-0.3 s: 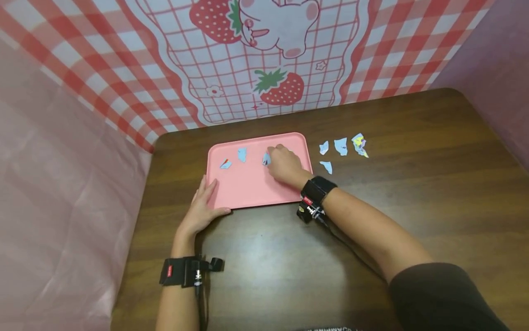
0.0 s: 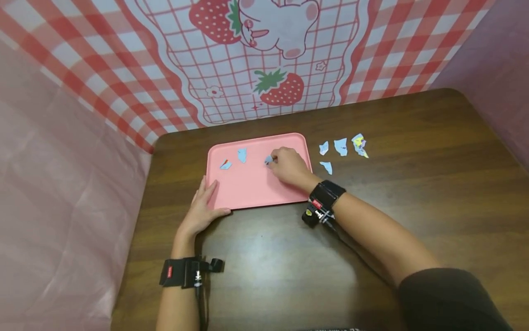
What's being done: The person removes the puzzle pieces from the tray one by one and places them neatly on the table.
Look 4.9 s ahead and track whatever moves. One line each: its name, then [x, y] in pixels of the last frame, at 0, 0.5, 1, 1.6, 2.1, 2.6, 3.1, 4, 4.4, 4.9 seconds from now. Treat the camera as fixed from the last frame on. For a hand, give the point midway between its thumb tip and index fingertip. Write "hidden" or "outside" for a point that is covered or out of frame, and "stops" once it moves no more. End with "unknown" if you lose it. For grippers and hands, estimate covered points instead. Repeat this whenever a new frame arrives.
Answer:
light blue puzzle piece with dark markings: [269, 161] [289, 154] [323, 153] [341, 167] [343, 171] stops
small yellow-green puzzle piece: hidden hidden [286, 155] [286, 155] [286, 155] [286, 155] [286, 155] [287, 161] [289, 165] [297, 165]
right hand: [276, 164] [297, 154] [327, 150] [347, 161] [349, 158] [315, 152] [289, 155] [291, 159] [295, 162] [304, 162]

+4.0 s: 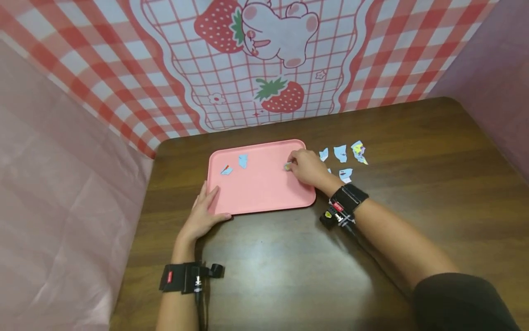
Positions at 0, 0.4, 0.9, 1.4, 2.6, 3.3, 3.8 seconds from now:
small yellow-green puzzle piece: [288, 166] [290, 170] [297, 170] [307, 169] [355, 172] [360, 172] [360, 172]
right hand: [291, 164] [295, 168] [304, 167] [313, 166] [361, 169] [365, 169] [366, 168]

